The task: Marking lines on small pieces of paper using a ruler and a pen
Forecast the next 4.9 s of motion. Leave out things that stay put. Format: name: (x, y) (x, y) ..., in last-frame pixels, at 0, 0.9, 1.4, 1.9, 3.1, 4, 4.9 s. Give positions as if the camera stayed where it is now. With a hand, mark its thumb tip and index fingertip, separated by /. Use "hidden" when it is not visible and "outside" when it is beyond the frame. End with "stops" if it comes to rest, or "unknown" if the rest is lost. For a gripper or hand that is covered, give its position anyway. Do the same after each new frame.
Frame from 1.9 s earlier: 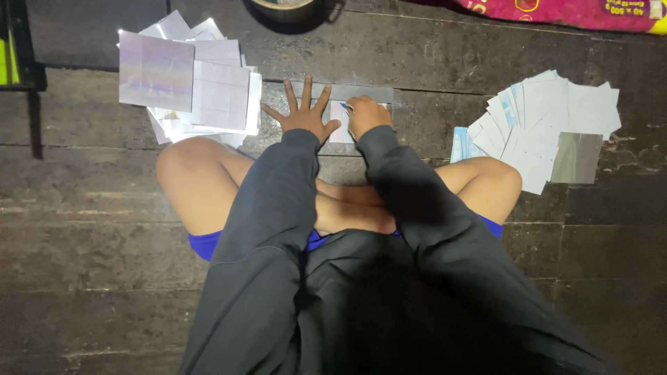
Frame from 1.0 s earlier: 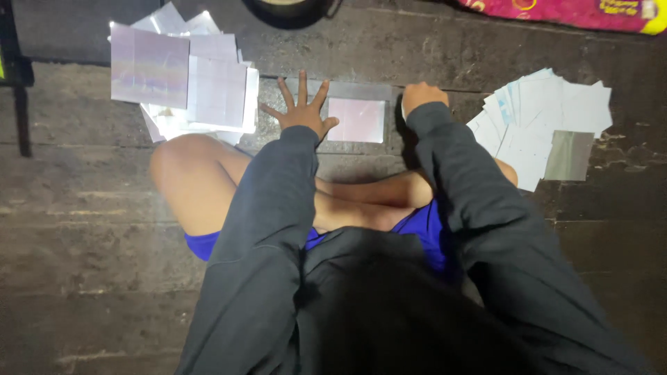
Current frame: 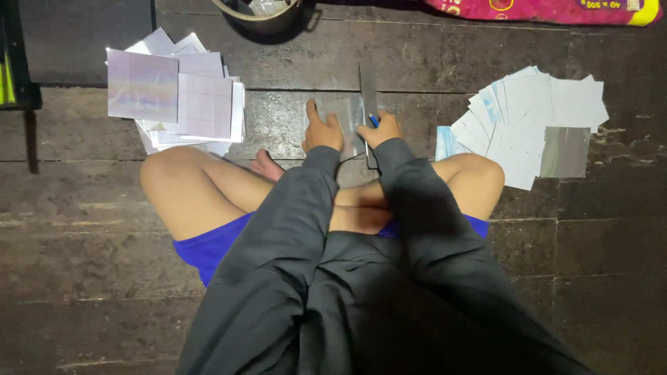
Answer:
metal ruler: (369, 112) (350, 110) (331, 105) (333, 100) (328, 100) (369, 104) (368, 97)
blue pen: (374, 121) (363, 112) (360, 101) (389, 98) hidden (375, 109) (385, 108)
square paper with shiny lilac face: (338, 125) (342, 122) (341, 123) (341, 123) (341, 123) (332, 112) (341, 128)
left hand: (331, 114)/(311, 102) (320, 138)/(315, 140) (326, 136)/(313, 105) (325, 128)/(311, 98) (329, 131)/(315, 96) (332, 124)/(314, 101) (320, 145)/(312, 143)
right hand: (357, 129)/(375, 114) (359, 128)/(357, 106) (351, 114)/(360, 83) (368, 99)/(391, 88) (390, 107)/(396, 110) (364, 114)/(370, 117) (369, 117)/(377, 111)

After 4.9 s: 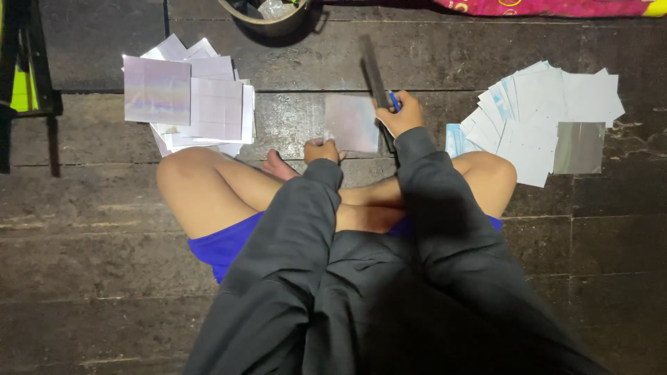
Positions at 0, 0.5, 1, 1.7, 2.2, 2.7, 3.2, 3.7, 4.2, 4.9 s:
metal ruler: (377, 92) (348, 113) (339, 100) (339, 99) (334, 99) (333, 98) (331, 97) (330, 98) (381, 81) (425, 76)
blue pen: (395, 102) (356, 107) (360, 99) (395, 102) (389, 99) (361, 102) (375, 98) (389, 95) (402, 92) (559, 116)
square paper with shiny lilac face: (351, 124) (349, 122) (350, 120) (350, 120) (350, 120) (350, 120) (350, 120) (350, 120) (351, 115) (230, 95)
left hand: (330, 141)/(322, 140) (330, 138)/(321, 141) (334, 136)/(309, 108) (334, 133)/(321, 97) (337, 131)/(318, 95) (338, 130)/(317, 93) (331, 131)/(319, 93) (336, 130)/(316, 94) (350, 123)/(316, 108) (208, 95)/(167, 89)
right hand: (378, 112)/(387, 106) (352, 125)/(357, 105) (350, 111)/(354, 93) (387, 106)/(390, 102) (381, 106)/(387, 100) (364, 106)/(365, 98) (338, 108)/(335, 108) (408, 92)/(408, 97) (400, 105)/(410, 83) (530, 115)/(566, 108)

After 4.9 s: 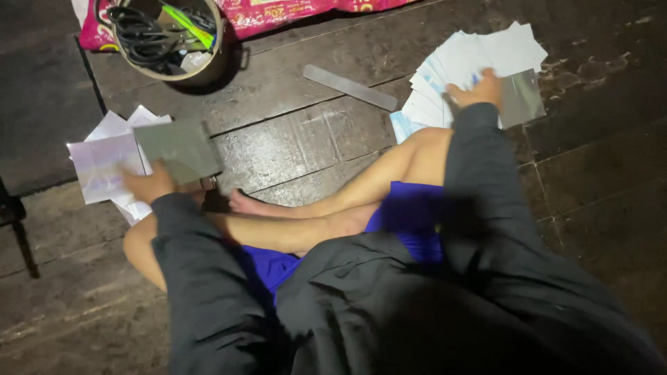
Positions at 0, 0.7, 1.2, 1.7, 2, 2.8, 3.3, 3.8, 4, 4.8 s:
metal ruler: (350, 87) (350, 87) (345, 90) (340, 93) (342, 92) (304, 118) (293, 131) (277, 127) stops
blue pen: (475, 80) (521, 117) (354, 104) (359, 112) (359, 94) (322, 118) (312, 130) (315, 122) (312, 126) (307, 126)
square paper with shiny lilac face: (179, 152) (144, 162) stops
square paper with shiny face and white back: hidden (490, 109) (316, 100) (288, 156) (290, 152) (288, 141) stops
left hand: (158, 159)/(118, 165) (55, 96)/(24, 101) (278, 122)/(286, 118) (260, 151)/(265, 140) (289, 169)/(275, 148) (315, 161)/(280, 143) (318, 159)/(280, 146) (289, 155)/(259, 131) (280, 151)/(257, 128) (281, 149)/(259, 125)
right hand: (450, 87)/(479, 72) (497, 123)/(511, 117) (336, 111)/(348, 117) (359, 125)/(356, 111) (356, 111)/(359, 89) (321, 129)/(320, 113) (310, 135)/(303, 123) (312, 129)/(308, 115) (309, 129)/(301, 116) (314, 130)/(309, 126)

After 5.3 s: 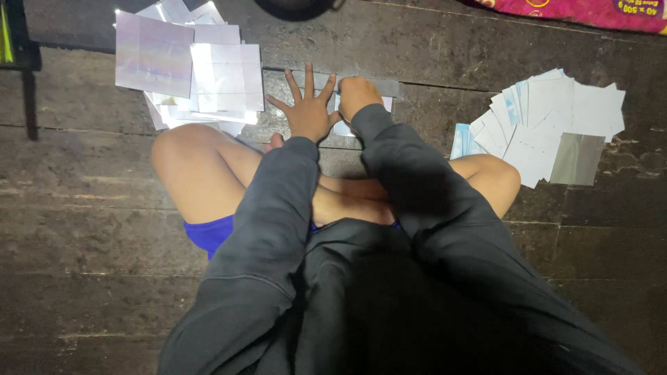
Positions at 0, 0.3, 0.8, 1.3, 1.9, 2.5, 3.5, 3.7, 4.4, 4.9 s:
metal ruler: (343, 84) (344, 83) (346, 88) (430, 89) (431, 91) (431, 91) (347, 93) (339, 87) stops
blue pen: (373, 94) (368, 90) (360, 85) (436, 92) (379, 98) (390, 86) (356, 94) (367, 80) (393, 94) (394, 97)
square paper with shiny face and white back: (363, 109) (363, 109) (363, 109) (354, 103) (348, 108) (356, 120) (352, 106) stops
left hand: (343, 113)/(334, 76) (345, 111)/(333, 75) (344, 115)/(316, 79) (335, 108)/(324, 88) (339, 92)/(312, 85) (324, 104)/(326, 101) (332, 106)/(312, 102) (335, 107)/(312, 79) (337, 112)/(324, 79) (343, 112)/(326, 76)
right hand: (349, 105)/(347, 97) (386, 96)/(393, 98) (358, 100)/(359, 76) (423, 107)/(443, 86) (366, 106)/(381, 90) (370, 88)/(376, 82) (357, 107)/(351, 87) (357, 99)/(365, 64) (381, 101)/(391, 92) (379, 100)/(391, 96)

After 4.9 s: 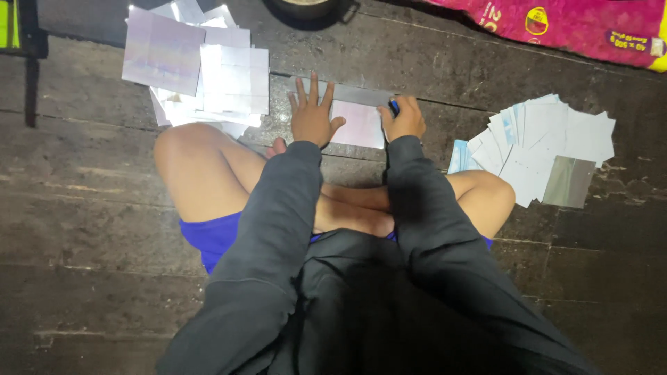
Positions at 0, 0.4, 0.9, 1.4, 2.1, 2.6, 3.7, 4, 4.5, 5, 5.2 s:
metal ruler: (346, 94) (344, 94) (344, 93) (345, 95) (347, 93) (364, 104) (424, 105) (427, 100) (408, 105) (343, 102) (344, 102)
blue pen: (395, 107) (400, 107) (365, 115) (347, 106) (365, 102) (379, 100) (367, 125) (420, 104) (419, 107) (361, 98) (386, 107)
left hand: (345, 119)/(330, 83) (345, 120)/(331, 87) (345, 119)/(333, 88) (345, 121)/(336, 87) (347, 120)/(335, 87) (348, 119)/(312, 87) (331, 118)/(331, 115) (328, 130)/(318, 118) (329, 125)/(321, 125) (336, 124)/(323, 124) (339, 120)/(321, 114)
right hand: (381, 109)/(393, 106) (384, 111)/(396, 106) (366, 122)/(363, 114) (351, 115)/(357, 108) (402, 105)/(408, 108) (376, 125)/(386, 102) (360, 138)/(362, 129) (408, 116)/(421, 102) (410, 123)/(420, 106) (354, 117)/(360, 93) (371, 119)/(381, 101)

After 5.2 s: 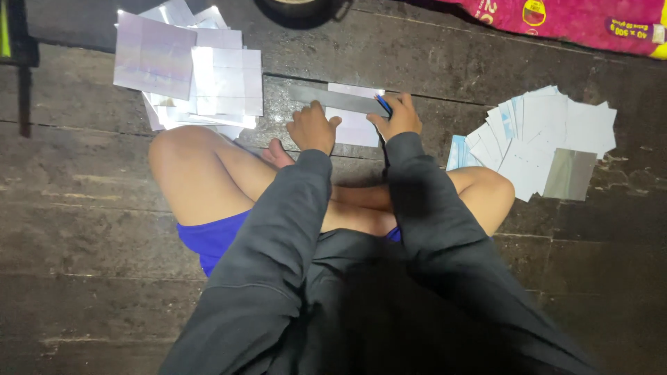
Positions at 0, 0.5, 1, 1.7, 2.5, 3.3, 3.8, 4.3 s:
metal ruler: (343, 101) (339, 92) (338, 91) (341, 95) (337, 93) (425, 98) (430, 107) (430, 107)
blue pen: (385, 105) (391, 100) (389, 98) (338, 103) hidden (425, 101) (369, 109) (376, 118)
left hand: (337, 120)/(320, 114) (342, 117)/(325, 92) (337, 121)/(324, 87) (337, 123)/(329, 87) (341, 124)/(326, 86) (336, 125)/(326, 101) (344, 115)/(319, 93) (355, 128)/(347, 113)
right hand: (370, 118)/(379, 100) (376, 111)/(386, 96) (376, 104)/(387, 95) (345, 102)/(348, 105) (399, 108)/(402, 113) (415, 118)/(431, 106) (357, 120)/(364, 115) (362, 132)/(374, 119)

